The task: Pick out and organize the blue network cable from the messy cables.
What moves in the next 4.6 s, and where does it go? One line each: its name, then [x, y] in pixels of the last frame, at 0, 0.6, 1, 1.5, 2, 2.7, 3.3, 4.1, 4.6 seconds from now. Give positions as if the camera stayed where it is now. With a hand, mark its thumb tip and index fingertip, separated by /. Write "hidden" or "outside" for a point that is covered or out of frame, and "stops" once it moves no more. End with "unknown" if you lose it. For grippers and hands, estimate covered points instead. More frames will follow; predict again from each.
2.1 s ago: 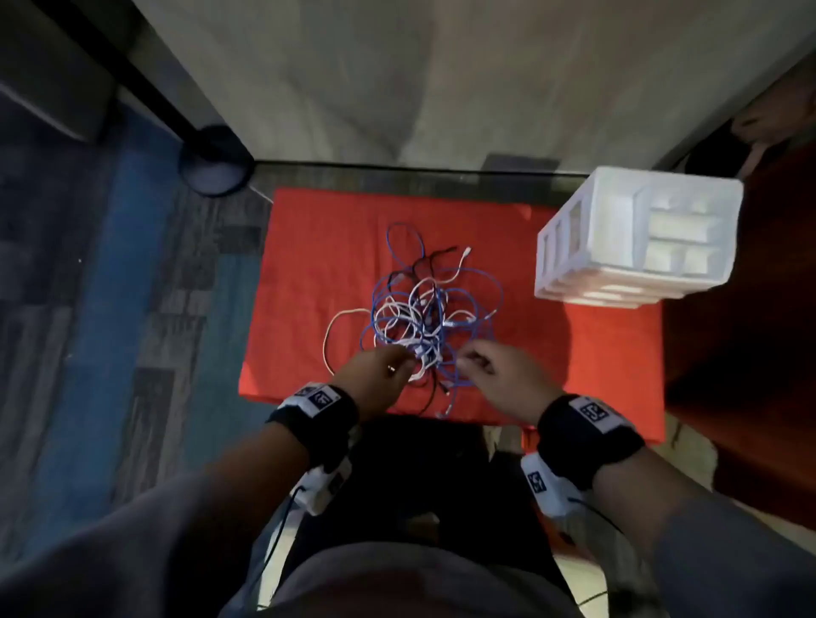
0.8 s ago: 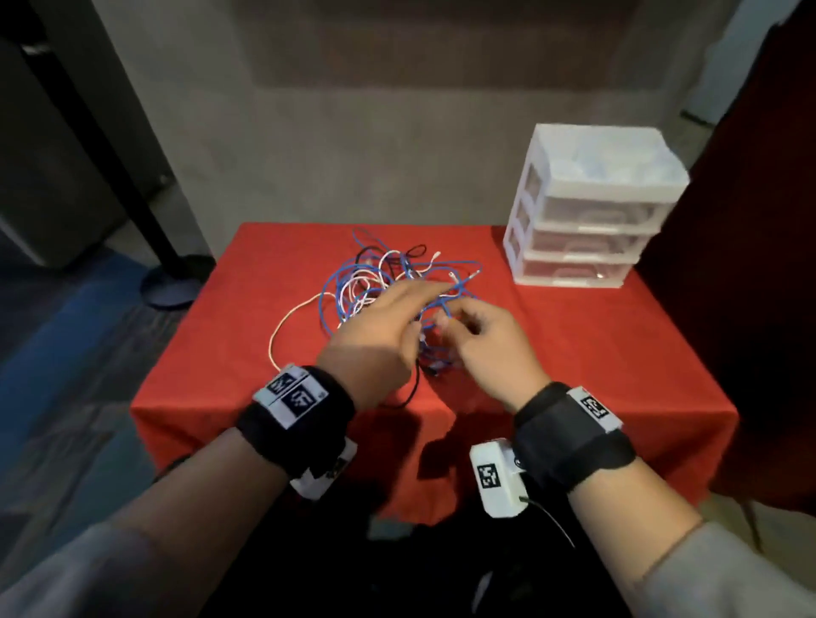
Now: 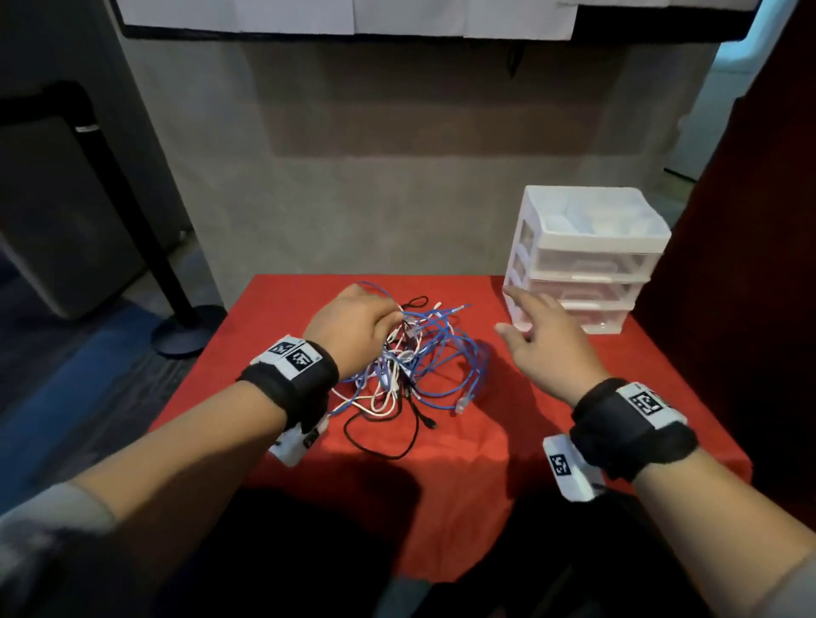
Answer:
blue network cable: hidden [463, 246] [446, 330] [459, 267] [452, 284] [465, 233] [404, 371] [447, 227] [482, 200]
tangle of white and black cables: [389, 376] [370, 362] [372, 367] [362, 368] [366, 357] [368, 366] [371, 368] [374, 366] [382, 336]
left hand: [396, 316]/[387, 329] [361, 299]/[346, 315] [397, 278]/[391, 286] [370, 272]/[357, 285] [362, 235]/[353, 251] [362, 304]/[347, 315] [400, 277]/[400, 280] [383, 310]/[367, 317] [344, 156]/[364, 176]
right hand: [501, 328]/[501, 295] [547, 193]/[536, 213] [411, 270]/[423, 243] [489, 181]/[483, 200] [486, 231]/[501, 181] [527, 139]/[509, 157] [401, 257]/[410, 280] [510, 163]/[505, 158] [536, 231]/[531, 240]

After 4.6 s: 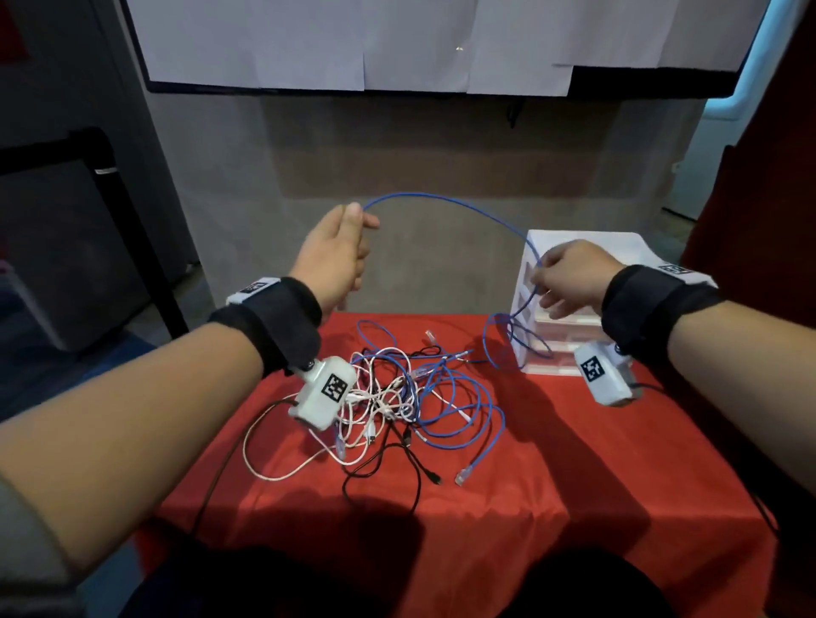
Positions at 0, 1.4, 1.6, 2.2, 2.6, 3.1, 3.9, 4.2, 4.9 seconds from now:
blue network cable: [491, 255] [664, 318] [672, 306] [635, 406] [616, 410] stops
blue network cable: hidden hidden hidden hidden hidden [466, 410] [475, 328] [503, 288] [441, 349]
tangle of white and black cables: [374, 408] [374, 408] [374, 408] [374, 408] [374, 408] [374, 408] [374, 408] [400, 427] [389, 426]
left hand: [355, 207]/[374, 226] [589, 293]/[609, 294] [596, 290]/[611, 275] [544, 390]/[539, 398] [530, 386]/[531, 390] [447, 398]/[446, 406] [478, 338]/[476, 292] [434, 372]/[427, 373] [465, 300]/[461, 309]
right hand: [541, 277]/[537, 286] [645, 315]/[621, 316] [656, 298]/[646, 302] [625, 392]/[637, 391] [626, 385]/[645, 371] [493, 406]/[514, 394] [515, 308]/[502, 307] [586, 247]/[576, 250] [459, 320]/[463, 327]

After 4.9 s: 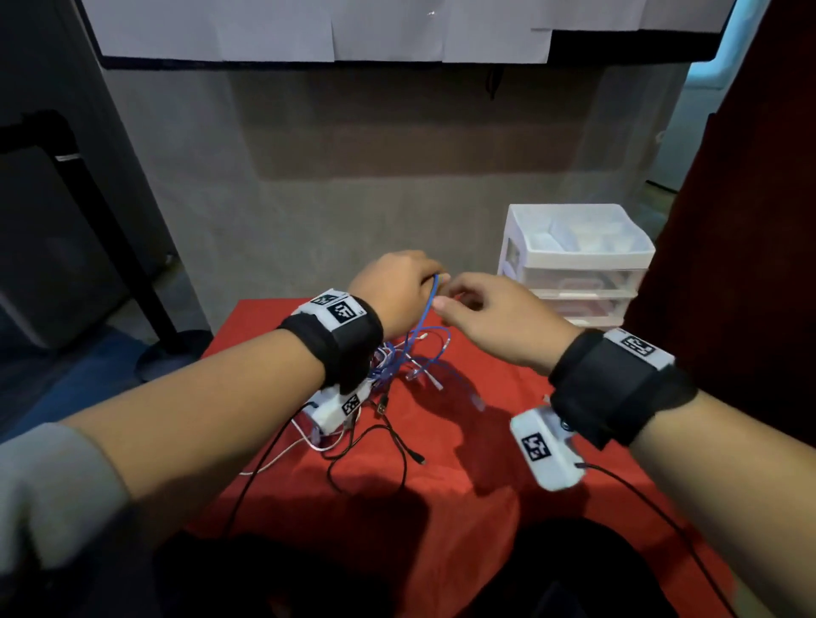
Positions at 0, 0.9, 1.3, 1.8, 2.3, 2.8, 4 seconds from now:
blue network cable: [418, 329] [488, 269] [442, 346] [432, 303] [465, 285] [458, 348] [494, 328]
tangle of white and black cables: [363, 408] [333, 382] [350, 381] [353, 385] [321, 381] [332, 387] [341, 370]
left hand: [441, 278]/[439, 287] [358, 281]/[357, 292] [404, 249]/[398, 266] [392, 305]/[382, 323] [336, 246]/[346, 281] [383, 256]/[371, 288] [314, 253]/[326, 274]
right hand: [434, 298]/[440, 305] [560, 216]/[559, 232] [444, 251]/[454, 234] [446, 189]/[446, 220] [517, 209]/[515, 233] [460, 292]/[473, 308] [523, 247]/[517, 280]

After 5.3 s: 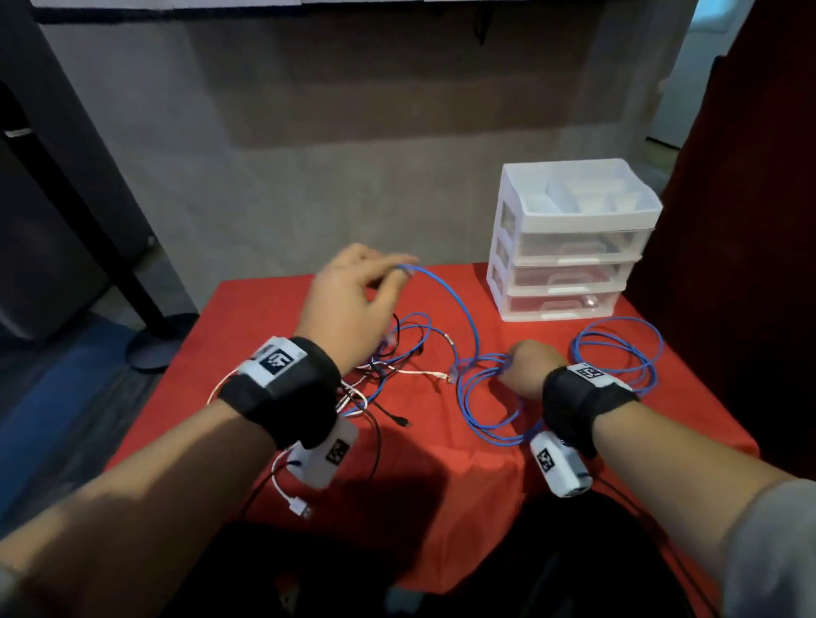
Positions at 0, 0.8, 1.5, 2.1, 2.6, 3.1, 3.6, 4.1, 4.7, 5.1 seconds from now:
blue network cable: [482, 376] [590, 365] [618, 365] [592, 361] [626, 326] [634, 334] [633, 367] [614, 364] [610, 363] [607, 358]
left hand: [401, 271]/[416, 260] [497, 358]/[505, 324] [575, 379]/[603, 315] [500, 323]/[509, 309] [503, 317]/[506, 328] [523, 282]/[530, 294] [563, 325]/[566, 328] [543, 299]/[557, 292] [517, 311]/[535, 324] [516, 288]/[536, 294]
right hand: [504, 377]/[511, 376] [609, 352]/[631, 330] [651, 332]/[640, 329] [609, 329]/[611, 343] [659, 299]/[647, 311] [622, 419]/[619, 429] [572, 428]/[565, 436] [684, 393]/[694, 402] [654, 321]/[658, 294] [628, 307]/[614, 314]

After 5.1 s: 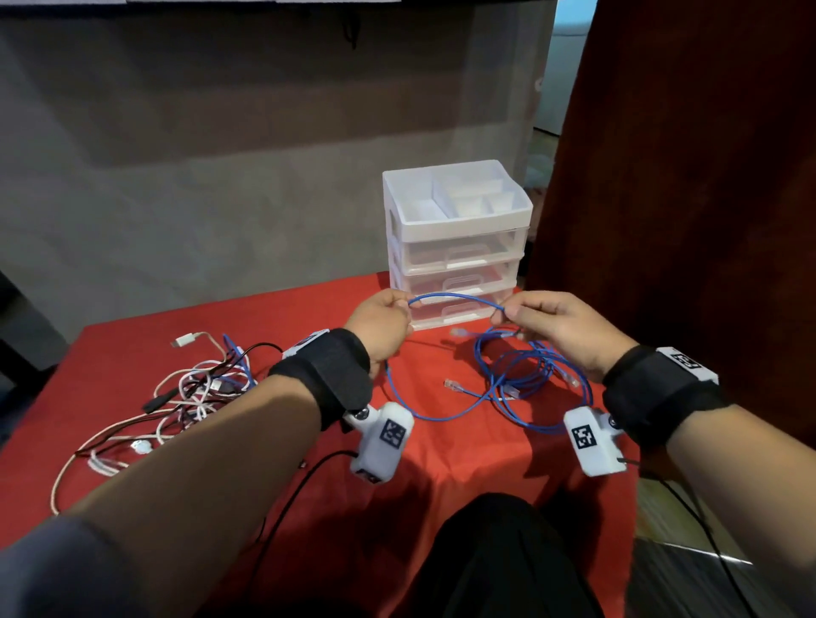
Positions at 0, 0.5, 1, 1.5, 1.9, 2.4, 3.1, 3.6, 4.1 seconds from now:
blue network cable: [491, 363] [506, 306] [524, 342] [504, 345] [330, 461] stops
blue network cable: [236, 364] [236, 364] [236, 364] [236, 364] [236, 364] [255, 363] [219, 309] [118, 428] [203, 361]
tangle of white and black cables: [179, 401] [179, 401] [179, 401] [179, 401] [179, 401] [179, 401] [170, 459] [117, 500] [195, 448]
left hand: [401, 301]/[420, 306] [426, 354]/[411, 315] [536, 427]/[538, 413] [457, 416]/[479, 373] [409, 396]/[418, 386] [330, 376]/[327, 346] [275, 221]/[289, 231] [235, 241]/[262, 229] [278, 387]/[266, 416]
right hand: [504, 309]/[493, 318] [552, 235]/[537, 242] [574, 294]/[568, 302] [540, 354]/[544, 357] [526, 365]/[567, 366] [321, 411]/[321, 403] [308, 246]/[333, 176] [258, 313]/[279, 323] [347, 120]/[351, 191]

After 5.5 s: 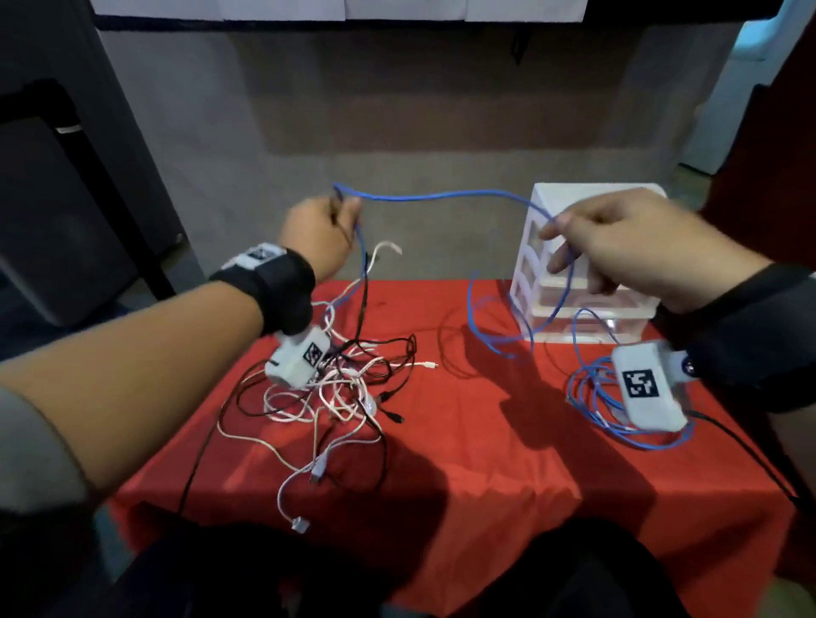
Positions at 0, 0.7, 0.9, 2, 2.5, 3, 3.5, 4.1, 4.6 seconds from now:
blue network cable: [478, 248] [425, 365] [440, 300] [518, 318] [506, 335] [526, 387] [538, 339] [584, 414] [569, 383]
left hand: [353, 199]/[343, 234] [427, 238]/[412, 239] [368, 274]/[354, 287] [336, 296]/[330, 315] [333, 294]/[340, 321] [446, 355]/[442, 372] [497, 367]/[498, 377] [541, 358]/[555, 366] [526, 299]/[546, 319]
right hand: [559, 217]/[545, 244] [438, 233]/[436, 235] [505, 144]/[493, 162] [567, 261]/[547, 279] [535, 299]/[520, 316] [533, 376]/[543, 370] [585, 297]/[565, 302] [622, 374]/[608, 376] [588, 349]/[574, 354]

